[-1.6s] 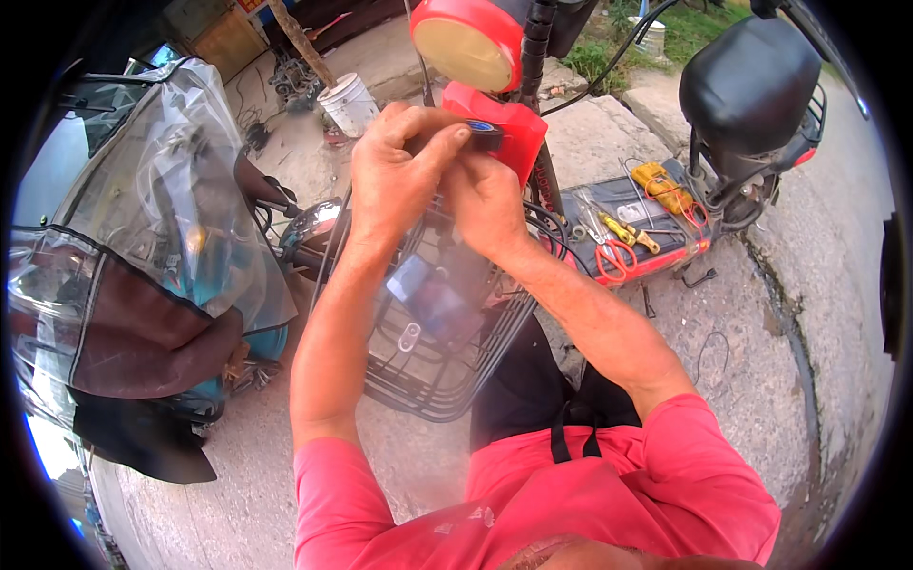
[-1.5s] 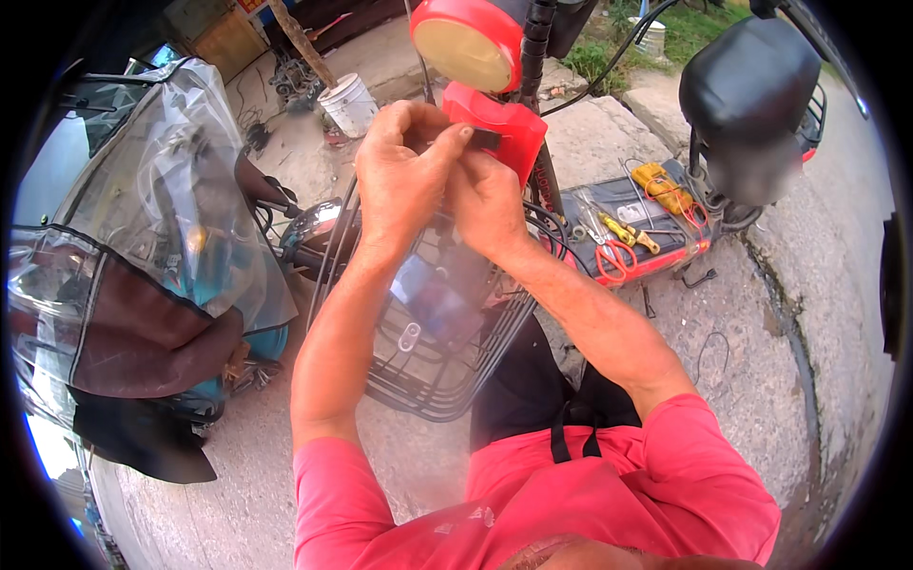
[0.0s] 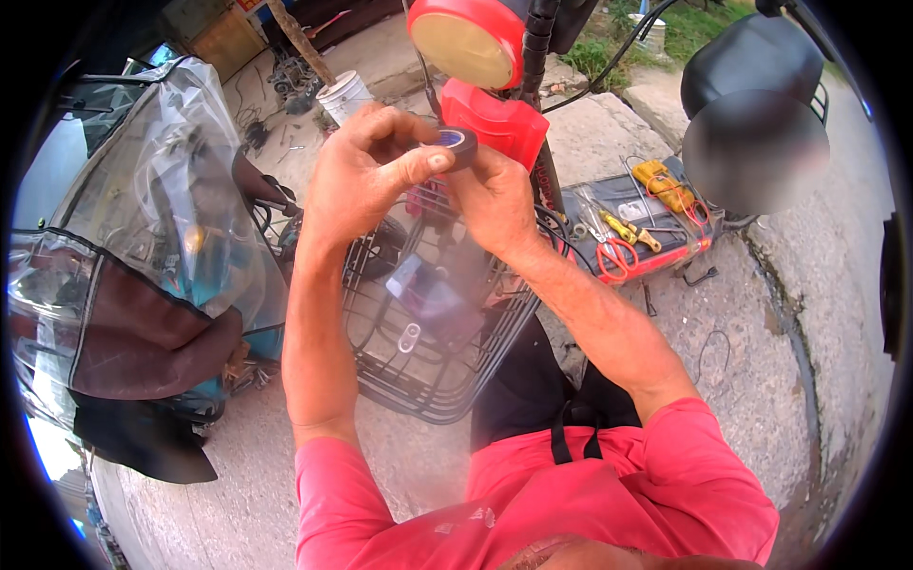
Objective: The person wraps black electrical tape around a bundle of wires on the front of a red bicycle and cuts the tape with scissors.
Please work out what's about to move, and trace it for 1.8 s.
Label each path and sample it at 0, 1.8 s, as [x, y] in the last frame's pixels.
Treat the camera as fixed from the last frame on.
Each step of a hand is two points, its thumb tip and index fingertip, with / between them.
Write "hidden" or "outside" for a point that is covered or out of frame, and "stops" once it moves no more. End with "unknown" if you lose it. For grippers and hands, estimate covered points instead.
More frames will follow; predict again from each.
left hand: [448, 164]/[424, 143] [455, 186]/[440, 147]

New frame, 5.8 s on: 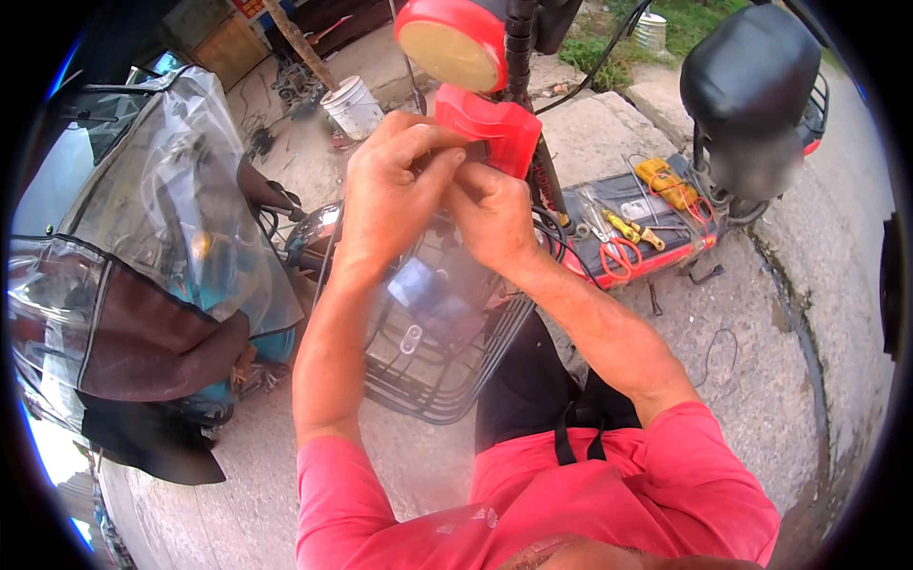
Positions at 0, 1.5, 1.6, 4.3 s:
roll of black electrical tape: [472, 150] [417, 173] [418, 174] [422, 182]
bundle of black wires: [422, 105] [436, 152] stops
left hand: [454, 156]/[454, 140] [424, 206]/[395, 189] [425, 209]/[395, 191] [445, 167]/[444, 139]

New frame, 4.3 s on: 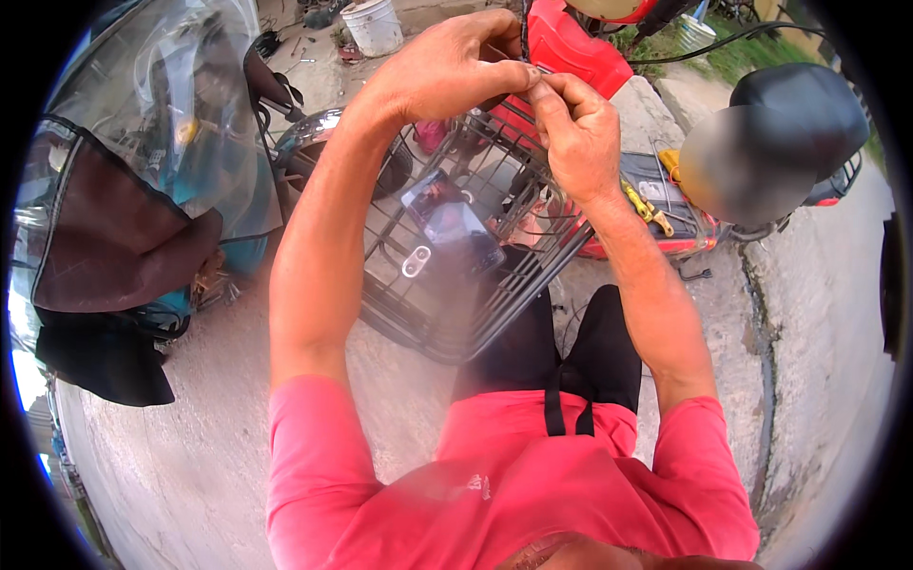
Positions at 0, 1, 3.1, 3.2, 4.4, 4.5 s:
bundle of black wires: [526, 57] [528, 38] [508, 107] [515, 111] [523, 74] [524, 73]
left hand: [535, 76]/[530, 51] [534, 60]/[531, 43] [506, 111]/[500, 57] [501, 109]/[495, 58] [505, 107]/[509, 45] [503, 102]/[511, 45]
right hand: [533, 85]/[517, 86] [534, 49]/[525, 43] [653, 196]/[648, 203] [656, 211]/[651, 217] [523, 64]/[520, 77] [527, 64]/[522, 78]

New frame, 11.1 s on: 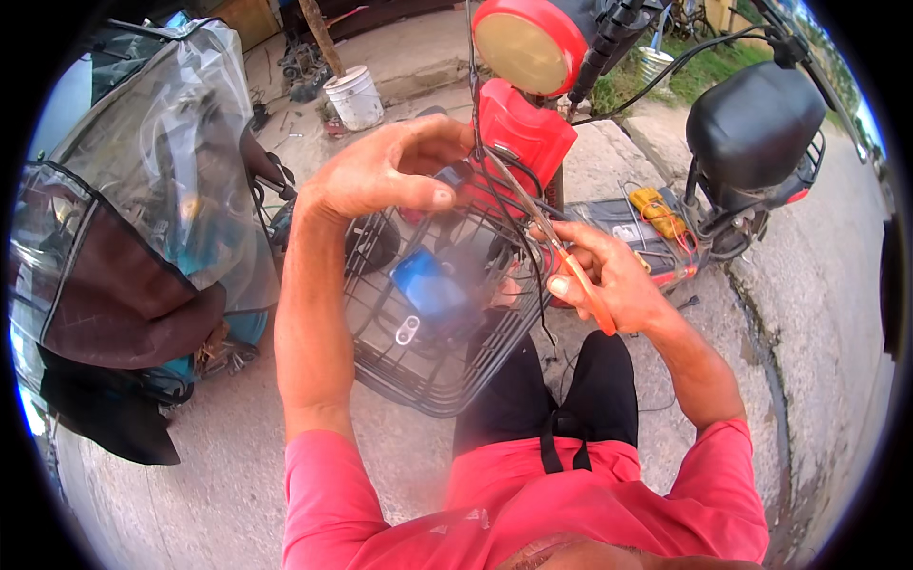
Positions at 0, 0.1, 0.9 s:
orange-handled scissors: [556, 245] [557, 246] [661, 291]
bundle of black wires: [482, 164] [483, 164] [502, 192]
left hand: [452, 203]/[471, 142] [451, 204]/[471, 143] [467, 196]/[476, 123]
right hand: [547, 287]/[541, 235] [551, 289]/[544, 237] [648, 306]/[657, 282]

